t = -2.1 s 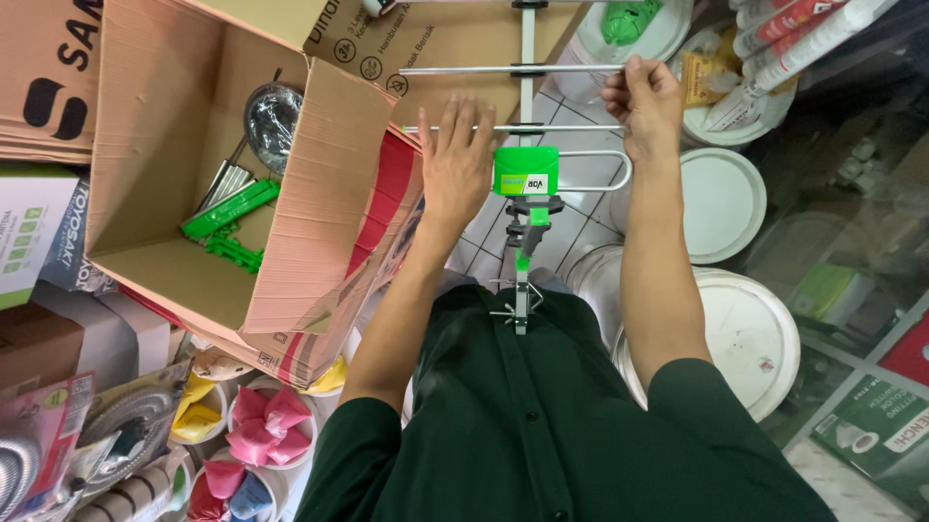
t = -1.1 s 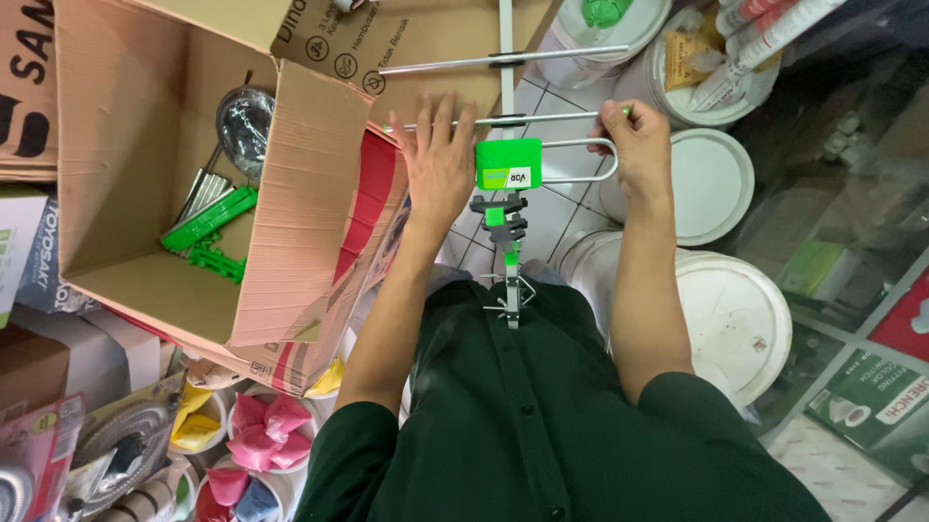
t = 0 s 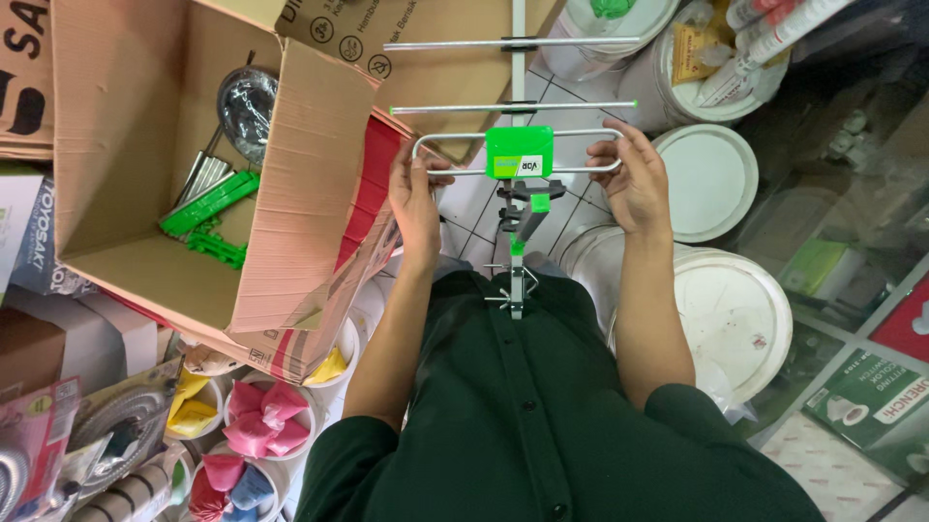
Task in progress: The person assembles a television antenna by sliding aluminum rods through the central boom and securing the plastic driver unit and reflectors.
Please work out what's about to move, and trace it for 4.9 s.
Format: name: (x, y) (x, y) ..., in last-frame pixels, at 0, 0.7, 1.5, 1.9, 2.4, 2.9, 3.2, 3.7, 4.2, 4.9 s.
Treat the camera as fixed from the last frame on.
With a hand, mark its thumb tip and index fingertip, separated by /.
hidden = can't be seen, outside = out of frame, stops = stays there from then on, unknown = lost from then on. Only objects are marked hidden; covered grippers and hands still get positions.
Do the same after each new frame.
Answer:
TV antenna with green driver unit: (518, 151) (510, 153) (518, 154) (519, 150) (510, 145) (510, 143) (507, 137) (492, 161) stops
left hand: (416, 160)/(415, 139) (410, 157)/(425, 150) (419, 160)/(444, 163) (483, 165)/(520, 175) (474, 157)/(511, 166) (451, 180)/(478, 174) (441, 204)/(445, 212) (401, 272)/(390, 235) (228, 402)/(199, 380) (19, 286)/(24, 275)
right hand: (624, 142)/(609, 124) (658, 93)/(623, 98) (639, 127)/(574, 139) (629, 128)/(580, 143) (626, 127)/(573, 140) (643, 148)/(566, 145) (674, 163)/(616, 157) (641, 216)/(657, 190) (271, 353)/(262, 336) (58, 293)/(30, 276)

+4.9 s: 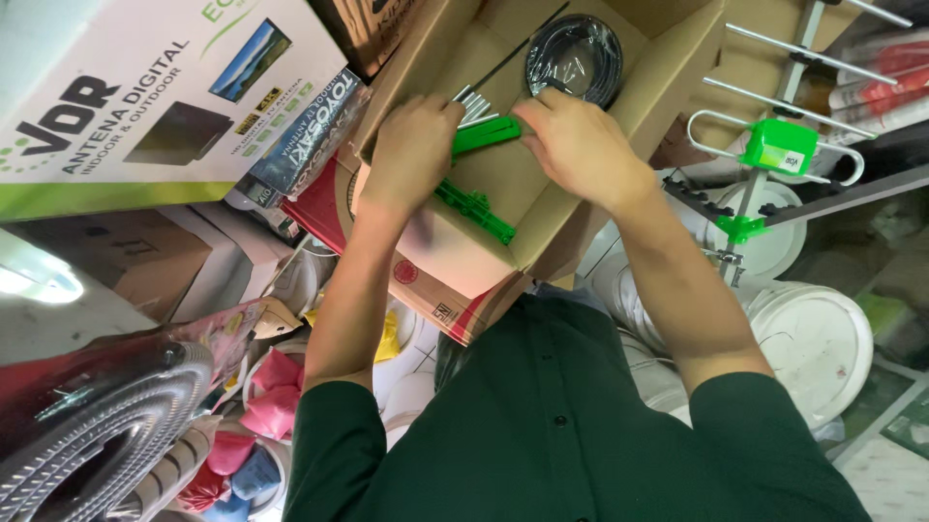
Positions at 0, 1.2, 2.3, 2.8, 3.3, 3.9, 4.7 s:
left hand: (441, 133)/(452, 124) (441, 140)/(448, 123) (450, 140)/(453, 124) (452, 139)/(451, 123) (446, 135)/(449, 124) (570, 216)/(588, 169) (915, 202)/outside
right hand: (527, 142)/(519, 117) (450, 177)/(462, 175) (470, 173)/(482, 176) (471, 174)/(484, 172) (484, 150)/(484, 149) (585, 203)/(598, 186) outside

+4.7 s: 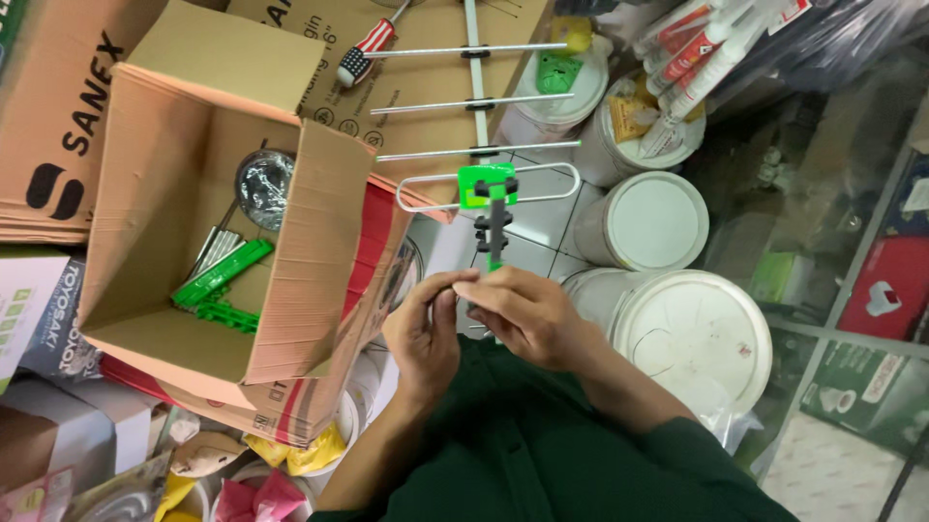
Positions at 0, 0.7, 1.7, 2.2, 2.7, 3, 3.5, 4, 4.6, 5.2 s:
TV antenna with green driver unit: (486, 184) (486, 184) (496, 180) (500, 177) (501, 177) (501, 170) (490, 176) (495, 179) (494, 179) (502, 168)
left hand: (448, 285)/(460, 270) (429, 187)/(443, 177) (519, 135)/(500, 132) (520, 132)/(505, 122) (518, 135)/(501, 129) (496, 132)/(488, 125) (457, 210)/(470, 224) (492, 187)/(495, 189) (463, 205)/(473, 219) (468, 123)/(468, 118)
right hand: (473, 310)/(472, 295) (624, 133)/(620, 127) (570, 86)/(570, 97) (579, 83)/(578, 99) (578, 85)/(575, 101) (592, 122)/(576, 142) (578, 131)/(573, 153) (576, 137)/(572, 147) (614, 138)/(604, 135) (622, 103)/(613, 113)

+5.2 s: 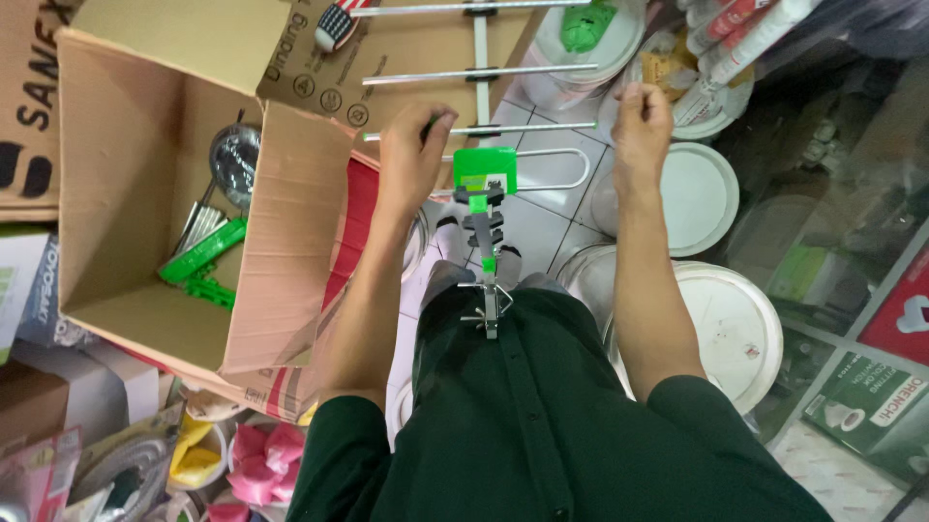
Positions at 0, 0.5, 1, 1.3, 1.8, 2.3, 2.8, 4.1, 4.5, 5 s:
left hand: (446, 119)/(447, 113) (507, 68)/(498, 47) (505, 70)/(496, 48) (502, 71)/(495, 50) (504, 71)/(495, 50) (503, 74)/(497, 51) (501, 69)/(498, 51) (363, 68)/(359, 58) (347, 74)/(346, 66) (351, 75)/(353, 70)
right hand: (635, 85)/(624, 96) (604, 63)/(601, 63) (602, 67)/(603, 64) (602, 64)/(602, 65) (599, 69)/(597, 63) (603, 70)/(595, 66) (598, 69)/(570, 64) (582, 96)/(560, 94) (575, 103)/(558, 101) (574, 104)/(559, 104)

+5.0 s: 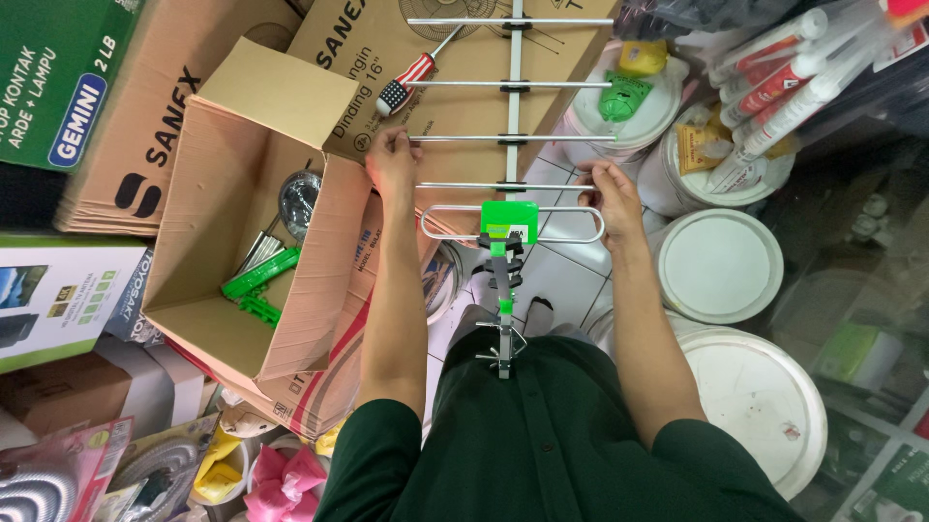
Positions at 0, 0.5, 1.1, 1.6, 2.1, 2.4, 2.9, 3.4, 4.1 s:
left hand: (402, 135)/(405, 130) (400, 136)/(404, 131) (398, 137)/(402, 129) (399, 139)/(401, 132) (401, 137)/(405, 129) (396, 135)/(414, 133) (394, 132)/(423, 123) (400, 132)/(422, 124) (391, 166)/(424, 149)
right hand: (597, 169)/(583, 168) (590, 170)/(581, 165) (586, 171)/(615, 130) (584, 171)/(614, 130) (583, 172)/(611, 130) (580, 173)/(608, 130) (579, 172)/(608, 130) (584, 172)/(610, 132) (588, 180)/(600, 152)

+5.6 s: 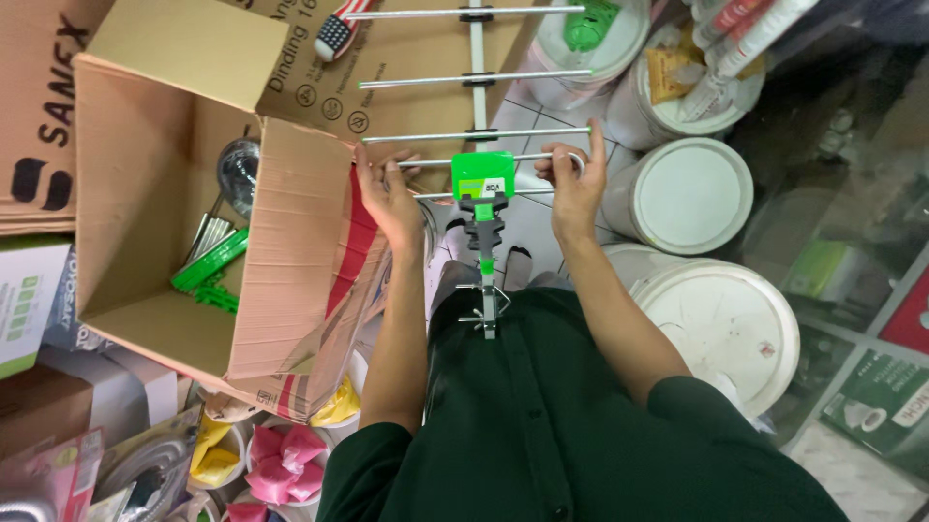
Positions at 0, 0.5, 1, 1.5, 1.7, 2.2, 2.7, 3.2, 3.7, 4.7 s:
TV antenna with green driver unit: (482, 175) (484, 178) (485, 175) (482, 174) (475, 174) (464, 173) (470, 172) (476, 166) (479, 187) (519, 263)
left hand: (391, 163)/(358, 142) (392, 164)/(363, 142) (393, 164)/(363, 143) (413, 182)/(376, 160) (409, 184)/(374, 163) (409, 195)/(371, 171) (402, 234)/(368, 213) (454, 230)/(463, 236) (473, 275)/(471, 254) (453, 268)/(436, 229)
right hand: (560, 151)/(593, 122) (562, 151)/(595, 122) (561, 151)/(594, 123) (570, 153)/(577, 126) (566, 152)/(569, 124) (567, 154)/(567, 125) (625, 174)/(640, 155) (502, 226)/(492, 210) (479, 230)/(481, 219) (513, 297)/(510, 288)

